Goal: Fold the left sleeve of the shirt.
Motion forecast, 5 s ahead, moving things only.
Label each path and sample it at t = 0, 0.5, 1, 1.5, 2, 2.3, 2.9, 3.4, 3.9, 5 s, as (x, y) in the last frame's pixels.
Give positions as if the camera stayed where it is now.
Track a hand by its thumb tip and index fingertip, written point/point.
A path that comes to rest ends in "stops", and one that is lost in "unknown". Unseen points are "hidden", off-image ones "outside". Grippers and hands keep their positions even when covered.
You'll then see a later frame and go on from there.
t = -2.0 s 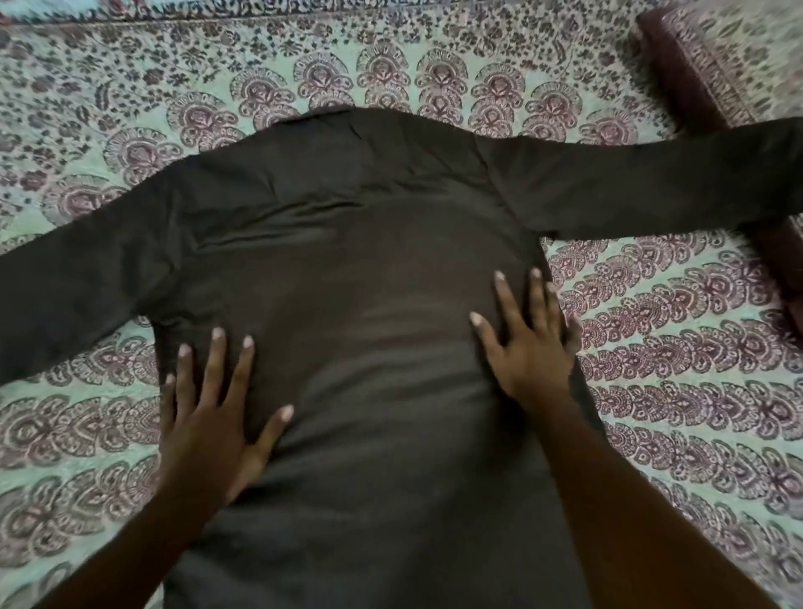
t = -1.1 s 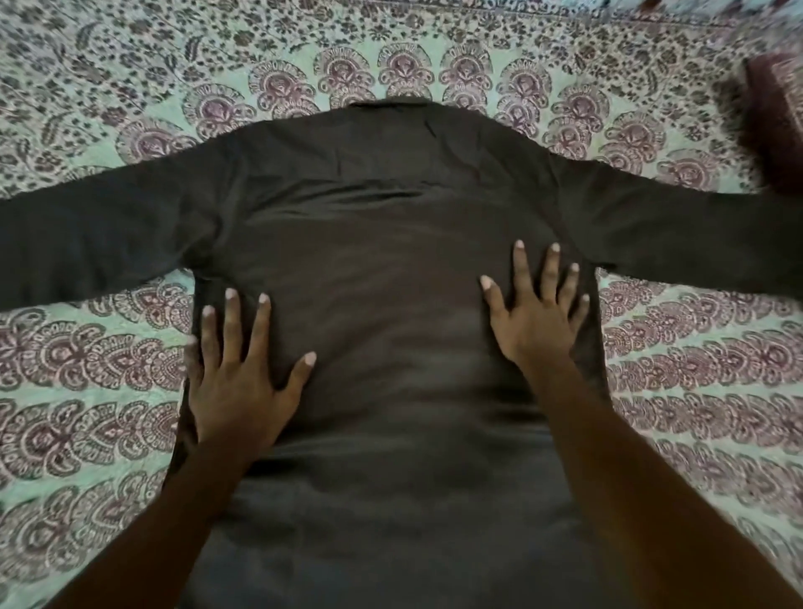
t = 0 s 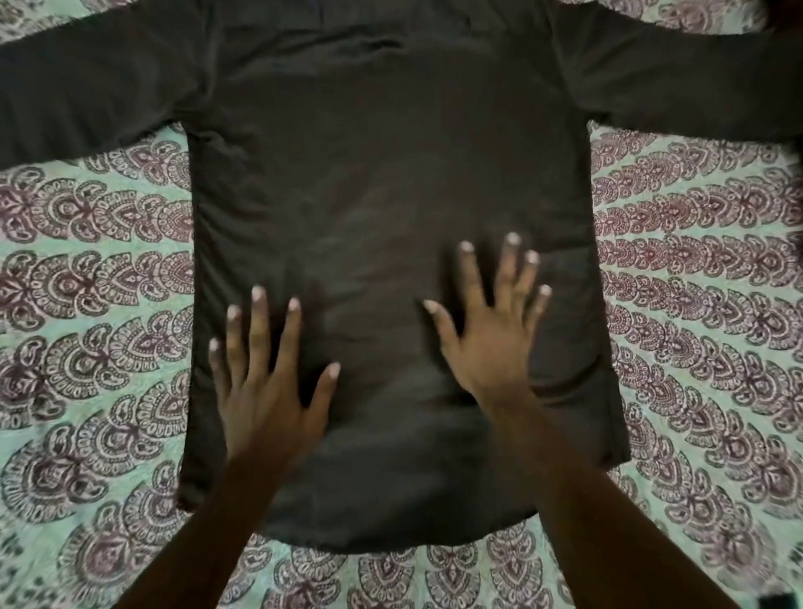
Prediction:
left hand: (329, 367)/(289, 307) (296, 495)/(242, 432) (261, 477)/(186, 426) (326, 408)/(286, 348) (350, 437)/(325, 373) (359, 475)/(334, 408) (311, 503)/(276, 435) (290, 485)/(261, 421) (211, 419)/(205, 374) (108, 173)/(72, 122)
right hand: (432, 303)/(471, 251) (491, 367)/(531, 320) (422, 401)/(455, 349) (405, 399)/(426, 345) (469, 378)/(506, 326) (499, 399)/(529, 353) (468, 494)/(499, 442) (445, 448)/(480, 390) (271, 431)/(273, 363) (184, 185)/(218, 127)

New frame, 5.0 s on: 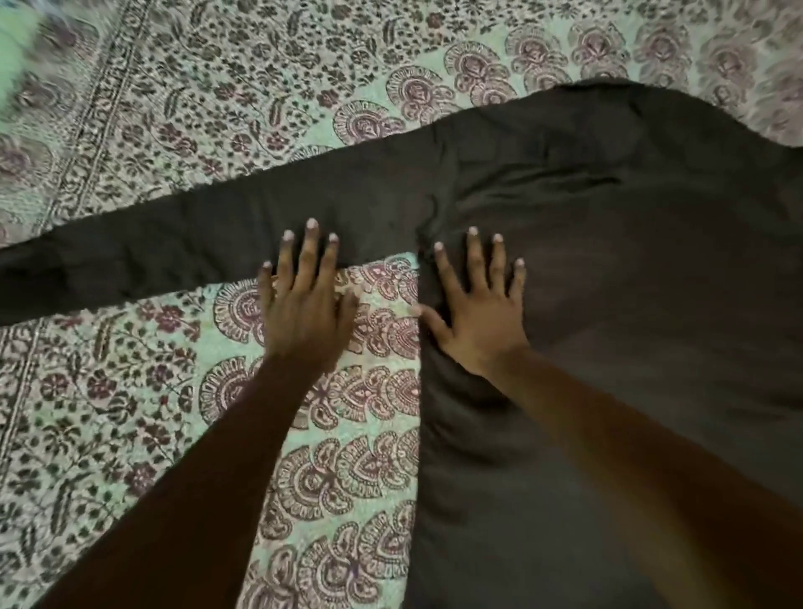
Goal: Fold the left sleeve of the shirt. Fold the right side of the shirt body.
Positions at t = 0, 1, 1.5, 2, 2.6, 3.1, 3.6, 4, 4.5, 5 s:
dark brown long-sleeved shirt: (627, 345) (627, 345) (339, 277) (438, 258) (607, 326) (620, 327) (599, 326) (631, 331) (634, 323) (651, 324)
left hand: (352, 288)/(329, 240) (30, 306)/outside (4, 281)/outside (171, 254)/(135, 191) (423, 211)/(424, 166) (653, 214)/(649, 166) (666, 244)/(666, 199) (668, 265)/(667, 183) (661, 268)/(612, 196) (628, 279)/(600, 226)
right hand: (418, 304)/(446, 248) (96, 270)/(119, 220) (59, 307)/(52, 263) (209, 142)/(207, 148) (799, 152)/(759, 148) outside outside outside (721, 199)/(706, 172) (663, 251)/(656, 214)

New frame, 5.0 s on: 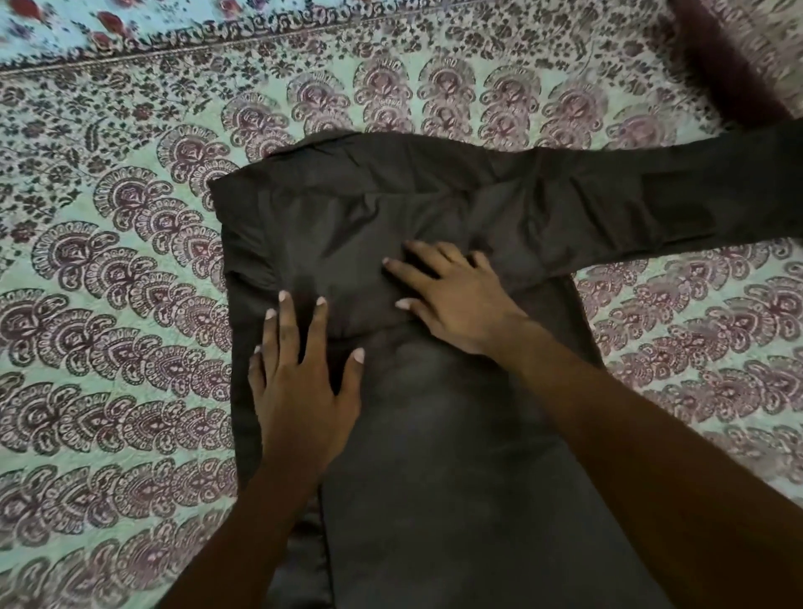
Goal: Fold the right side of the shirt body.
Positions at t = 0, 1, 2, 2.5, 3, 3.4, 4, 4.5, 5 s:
dark brown long-sleeved shirt: (420, 377) (451, 421) stops
left hand: (358, 352)/(319, 302) outside outside outside outside (312, 596)/(268, 520) (328, 549)/(284, 460) stops
right hand: (406, 300)/(396, 260) (310, 563)/(281, 496) outside outside outside/(281, 592) (303, 488)/(261, 452) (272, 341)/(243, 298) (218, 274)/(217, 212) (221, 299)/(219, 235)

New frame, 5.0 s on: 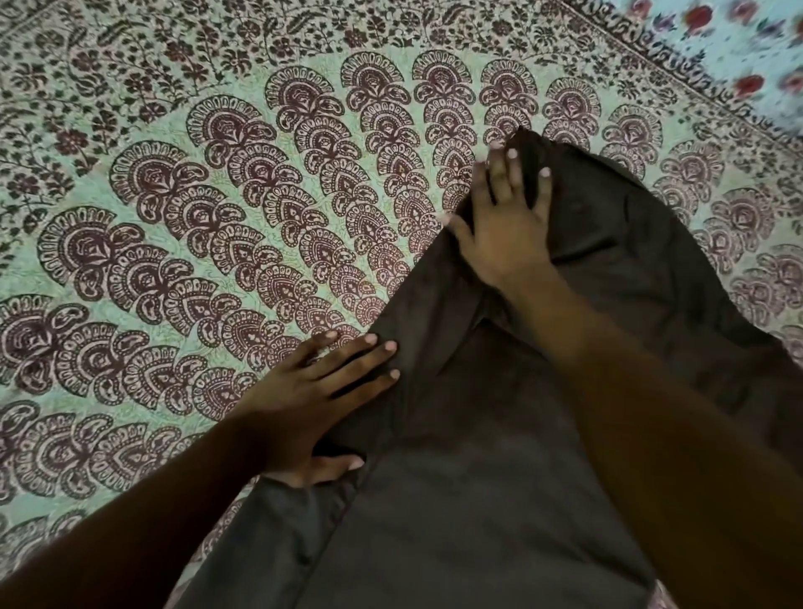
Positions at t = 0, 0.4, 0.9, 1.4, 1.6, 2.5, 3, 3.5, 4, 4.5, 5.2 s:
dark brown long-sleeved shirt: (527, 452) (527, 452) (527, 452) (527, 452) (527, 452) (469, 409) (524, 455) (536, 486) (509, 478) (510, 460) (507, 444)
left hand: (361, 454)/(390, 364) (360, 456)/(384, 368) outside/(223, 604) outside/(334, 583) (491, 581)/(491, 509) (620, 490)/(639, 404) (646, 468)/(643, 416) (497, 502)/(532, 425) (322, 511)/(365, 449) (299, 547)/(345, 470) outside/(322, 489)
right hand: (446, 216)/(484, 170) (406, 329)/(437, 278) (273, 570)/(293, 487) (421, 593)/(438, 538) (588, 550)/(594, 525) outside outside outside outside outside outside/(337, 560)

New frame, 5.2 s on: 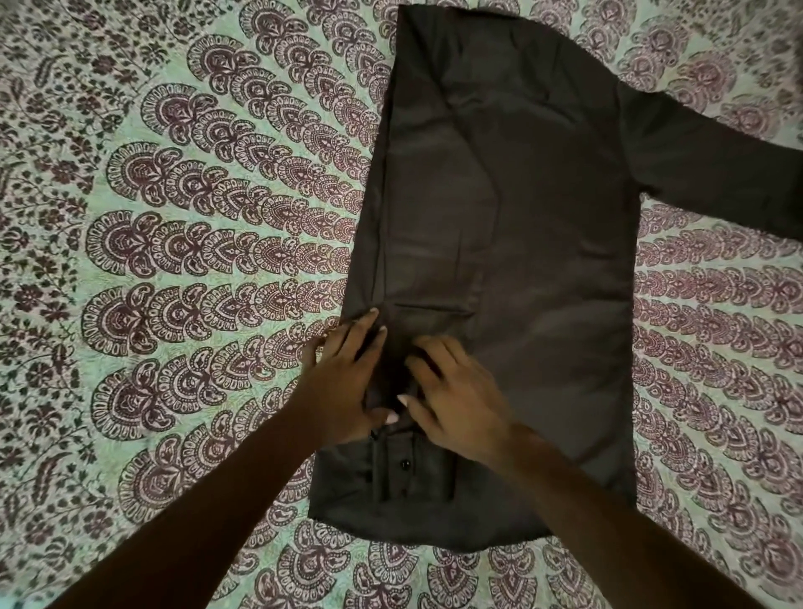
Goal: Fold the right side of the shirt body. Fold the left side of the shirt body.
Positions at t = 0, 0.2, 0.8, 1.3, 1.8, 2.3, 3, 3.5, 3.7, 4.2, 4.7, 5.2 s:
left hand: (396, 416)/(379, 330) (383, 443)/(378, 330) (385, 425)/(378, 333) (399, 250)/(388, 203) (396, 257)/(388, 204) (395, 255)/(387, 201) (399, 254)/(389, 202) (409, 408)/(401, 297) (393, 432)/(400, 297) (428, 398)/(411, 291) (624, 288)/(634, 247) (729, 277)/(752, 215)
right hand: (402, 398)/(411, 365) (430, 378)/(416, 329) (421, 296)/(407, 255) (427, 210)/(420, 178) (400, 133)/(404, 87) (388, 126)/(401, 81) (487, 216)/(506, 177) (433, 355)/(430, 308) (426, 423)/(430, 357) (460, 416)/(456, 373) (726, 289)/(732, 267) outside

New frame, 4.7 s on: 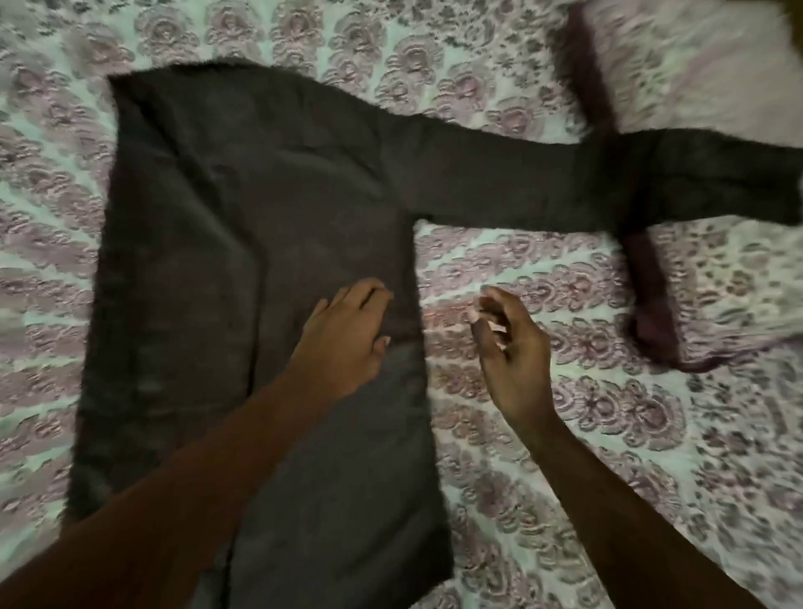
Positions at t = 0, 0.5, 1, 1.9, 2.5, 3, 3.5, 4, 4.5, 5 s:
dark brown long-sleeved shirt: (261, 308) (261, 308) (292, 259) (297, 316) (287, 310) (292, 313) (287, 312) (274, 313) (251, 307) (240, 313)
left hand: (386, 339)/(390, 291) (519, 287)/(525, 220) (543, 224)/(523, 226) outside (69, 215)/(55, 161) (51, 228)/(71, 205) (97, 242)/(90, 197) (155, 225)/(141, 177) (245, 341)/(257, 313) (342, 529)/(327, 525)
right hand: (479, 318)/(484, 291) (732, 209)/(738, 193) (598, 241)/(588, 218) (300, 183)/(313, 174) (264, 197)/(282, 188) (251, 196)/(285, 192) (261, 223)/(293, 217) (298, 292)/(318, 252) (342, 392)/(352, 359) (377, 535)/(384, 512)

